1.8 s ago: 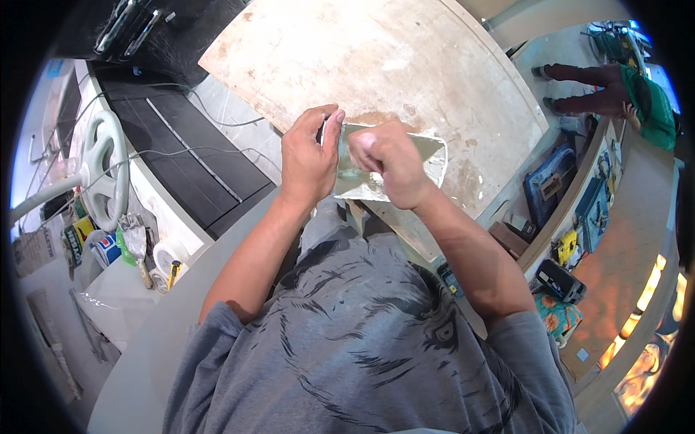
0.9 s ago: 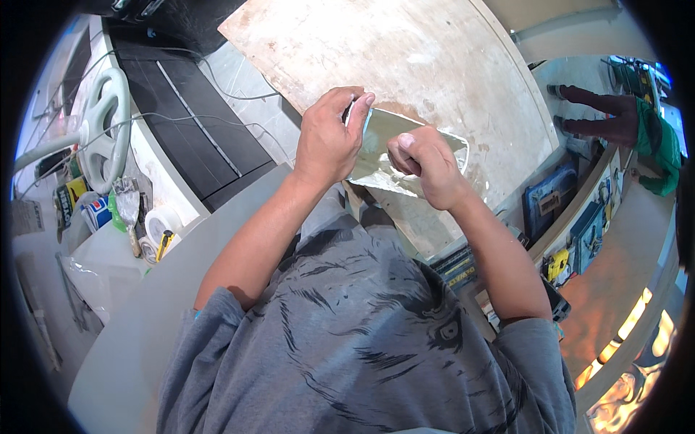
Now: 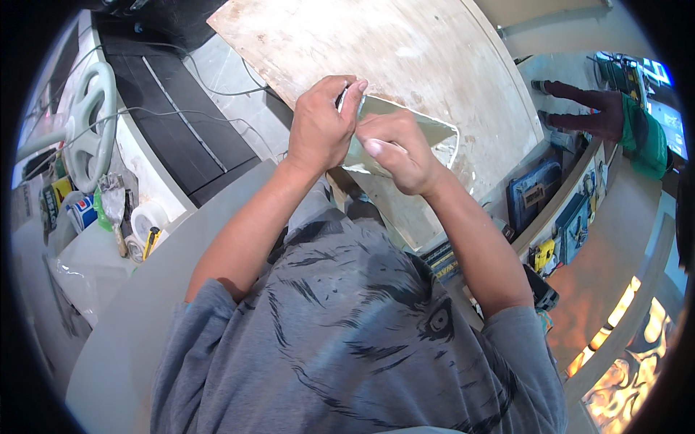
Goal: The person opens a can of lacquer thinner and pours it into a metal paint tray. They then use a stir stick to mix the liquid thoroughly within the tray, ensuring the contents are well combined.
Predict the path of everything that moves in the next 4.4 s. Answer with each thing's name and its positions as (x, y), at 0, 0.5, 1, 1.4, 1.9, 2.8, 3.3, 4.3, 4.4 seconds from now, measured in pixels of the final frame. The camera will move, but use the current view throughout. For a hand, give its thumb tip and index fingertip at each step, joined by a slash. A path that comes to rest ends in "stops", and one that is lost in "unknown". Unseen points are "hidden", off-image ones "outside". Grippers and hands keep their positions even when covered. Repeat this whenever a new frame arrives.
paint-coated stir stick: (411, 152) (414, 162) (392, 152) (389, 162) (408, 151) (394, 132) (390, 124) stops
right hand: (366, 149)/(378, 153) (415, 106)/(419, 142) (408, 110)/(404, 143) (388, 134)/(406, 158) (426, 117)/(425, 154) (432, 85)/(416, 123) (414, 98)/(400, 133) (422, 90)/(401, 127) (421, 90)/(400, 132)

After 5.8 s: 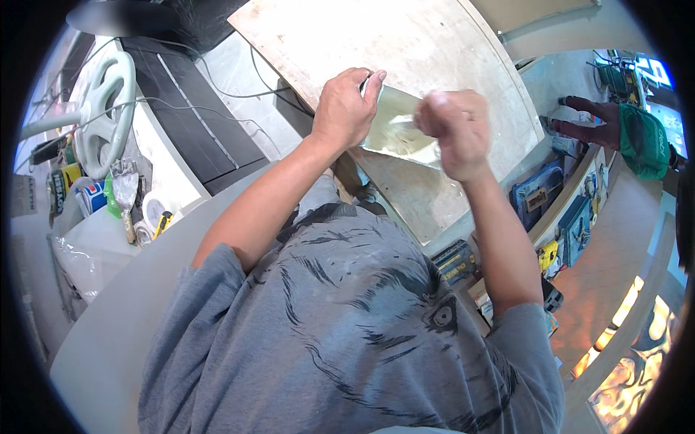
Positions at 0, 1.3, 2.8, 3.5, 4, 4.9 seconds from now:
paint-coated stir stick: (406, 123) (393, 160) (428, 126) (412, 111) (421, 139) (437, 133)
right hand: (429, 96)/(433, 135) (359, 153)/(373, 167) (443, 96)/(438, 127) (451, 71)/(443, 109) (425, 96)/(428, 127) (440, 84)/(436, 116)

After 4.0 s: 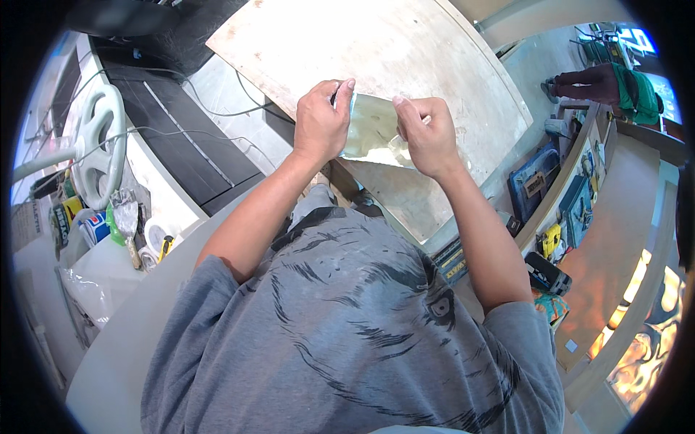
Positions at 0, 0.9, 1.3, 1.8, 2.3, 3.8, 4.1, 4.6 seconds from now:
paint-coated stir stick: (399, 142) (411, 135) (406, 144) (396, 123) (401, 147) (388, 119) (404, 131) (390, 138)
right hand: (397, 99)/(405, 129) (407, 86)/(409, 118) (403, 105)/(414, 133) (365, 108)/(378, 130) (439, 103)/(434, 139) (381, 85)/(382, 112) (375, 118)/(387, 137) (407, 96)/(403, 132)

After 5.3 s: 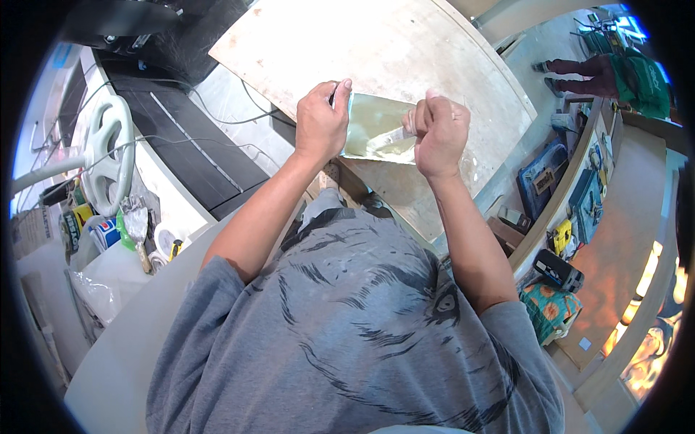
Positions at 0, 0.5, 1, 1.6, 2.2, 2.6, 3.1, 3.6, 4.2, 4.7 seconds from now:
paint-coated stir stick: (395, 135) (412, 135) (402, 135) (387, 112) (419, 126) (380, 142) (407, 141) (403, 143) (405, 137) (400, 139)
right hand: (425, 93)/(425, 133) (413, 81)/(415, 111) (402, 80)/(408, 110) (388, 73)/(391, 102) (482, 67)/(484, 113) (353, 140)/(372, 149) (436, 93)/(435, 123) (401, 118)/(416, 147) (420, 112)/(426, 144) (410, 116)/(417, 149)

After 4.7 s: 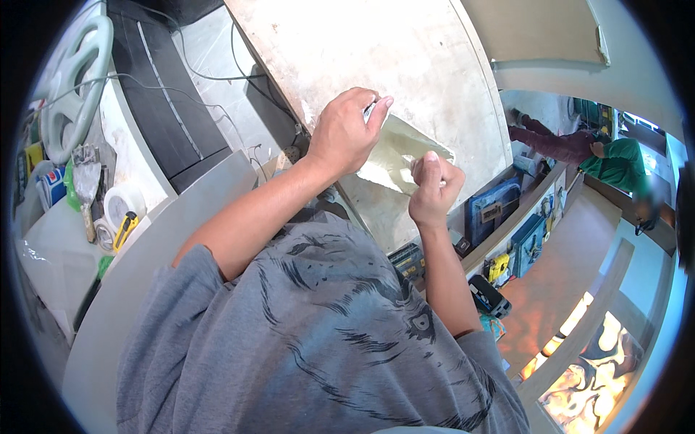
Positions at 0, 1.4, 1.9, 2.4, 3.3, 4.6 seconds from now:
rectangular metal paint tray: (404, 156) (404, 166) (399, 164) (393, 161) (384, 158) (391, 159)
paint-coated stir stick: (410, 169) (423, 186) (406, 183) (402, 179) (423, 183) (409, 181)
right hand: (429, 152)/(423, 183) (486, 178)/(468, 207) (421, 158)/(421, 186) (408, 145)/(403, 174) (440, 127)/(427, 156) (422, 147)/(420, 178)

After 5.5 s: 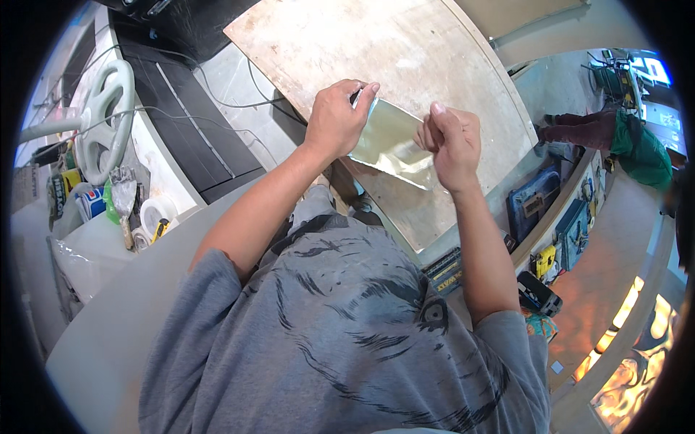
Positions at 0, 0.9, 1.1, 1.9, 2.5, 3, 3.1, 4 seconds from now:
paint-coated stir stick: (410, 149) (417, 145) (404, 153) (404, 152) (425, 165) (404, 147) (398, 148) (402, 139)
right hand: (432, 108)/(432, 147) (434, 108)/(431, 145) (418, 127)/(419, 161) (432, 124)/(432, 163) (457, 147)/(460, 191) (426, 115)/(426, 156) (414, 115)/(417, 152) (418, 103)/(424, 142)

